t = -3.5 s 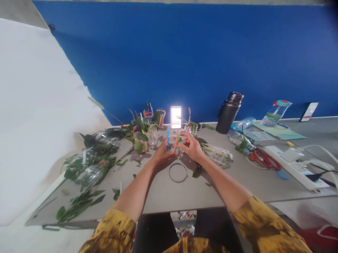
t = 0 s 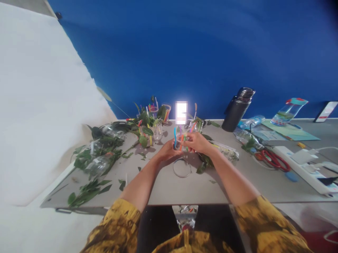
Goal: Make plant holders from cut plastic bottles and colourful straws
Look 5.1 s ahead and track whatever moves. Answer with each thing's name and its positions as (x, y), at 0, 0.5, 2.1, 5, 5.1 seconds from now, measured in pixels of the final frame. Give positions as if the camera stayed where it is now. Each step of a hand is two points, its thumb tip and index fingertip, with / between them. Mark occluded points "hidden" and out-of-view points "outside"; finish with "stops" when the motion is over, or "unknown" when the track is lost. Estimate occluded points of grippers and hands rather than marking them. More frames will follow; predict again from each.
left hand: (183, 153)/(183, 146) (183, 153)/(181, 144) (188, 151)/(178, 129) (184, 148)/(180, 134) (183, 148)/(180, 135)
right hand: (179, 143)/(178, 142) (183, 139)/(184, 139) (183, 136)/(186, 139) (180, 139)/(183, 143) (180, 139)/(182, 142)

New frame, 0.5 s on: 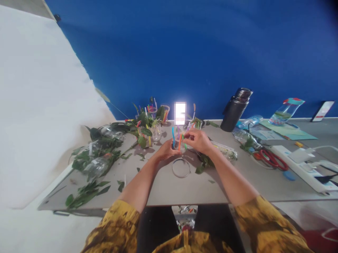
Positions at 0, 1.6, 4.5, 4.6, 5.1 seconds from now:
left hand: (182, 153)/(180, 145) (187, 151)/(177, 130) (183, 148)/(179, 135) (183, 149)/(179, 135) (181, 147)/(177, 133)

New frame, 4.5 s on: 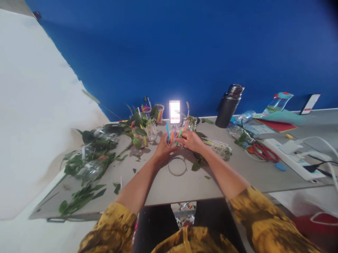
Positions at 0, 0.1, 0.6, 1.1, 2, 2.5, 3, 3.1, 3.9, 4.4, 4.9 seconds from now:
white tape backing strip: hidden hidden hidden (176, 127) (179, 118) (181, 111) (183, 109) (184, 105) (185, 110) (194, 101) (194, 103)
right hand: (174, 139)/(177, 142) (175, 139)/(176, 141) (177, 136)/(175, 134) (177, 128)/(176, 129) (179, 119)/(179, 123) (180, 111)/(181, 117) (181, 110)/(183, 116) (182, 105)/(183, 113) (182, 111)/(184, 117) (190, 99)/(191, 107) (192, 106)/(192, 111)

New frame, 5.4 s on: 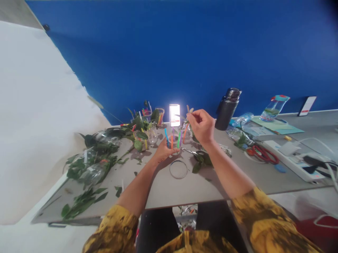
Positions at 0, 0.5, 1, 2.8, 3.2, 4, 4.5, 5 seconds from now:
thin roll of tape: (178, 169) (178, 169) (178, 169) (182, 166) (186, 172) (179, 173) (181, 175) (177, 173)
right hand: (189, 114)/(191, 119) (190, 137)/(191, 143) (179, 157)/(181, 158) (189, 151)/(189, 158) (191, 162)/(193, 173) (188, 174)/(185, 176) (188, 178)/(181, 167) (199, 180)/(196, 182)

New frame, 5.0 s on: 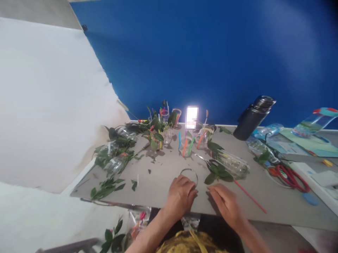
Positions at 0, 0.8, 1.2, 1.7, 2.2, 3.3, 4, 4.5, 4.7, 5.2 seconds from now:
cut clear plastic bottle with leaves: (233, 166) (233, 166) (233, 166) (233, 166) (233, 166) (239, 141) (231, 133) (216, 133) (215, 131) (230, 126)
single green leaf: (226, 130) (226, 130) (226, 130) (218, 128) (225, 146) hidden hidden hidden hidden hidden
left hand: (196, 190)/(196, 191) (184, 180)/(186, 189) (181, 179)/(182, 185) unknown
right hand: (211, 192)/(207, 193) (211, 192)/(211, 202) (233, 143)/(226, 143) (215, 129)/(221, 130) (229, 147)/(227, 148) (242, 149)/(239, 142) (238, 131)/(231, 134) (232, 135)/(230, 132) (224, 135)/(224, 129) (227, 134)/(230, 130)

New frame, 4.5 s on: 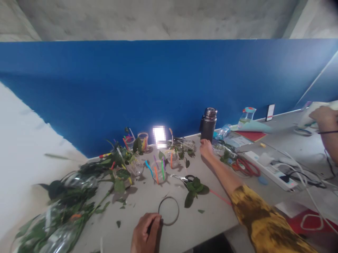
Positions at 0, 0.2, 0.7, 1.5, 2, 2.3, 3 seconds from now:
cut clear plastic bottle with leaves: (187, 146) (186, 145) (195, 138) stops
single green leaf: hidden hidden hidden hidden (193, 150) (192, 139) (160, 188)
left hand: (159, 217)/(161, 221) (159, 216)/(161, 221) (159, 216)/(160, 220) (159, 215)/(161, 222) (155, 199)/(156, 202) (167, 187)/(168, 187) (159, 196)/(162, 198)
right hand: (200, 144)/(198, 141) (194, 147)/(192, 141) (197, 144)/(197, 139) (197, 142)/(199, 145) (198, 153)/(197, 155) (191, 153)/(190, 154) (162, 192)/(164, 195)

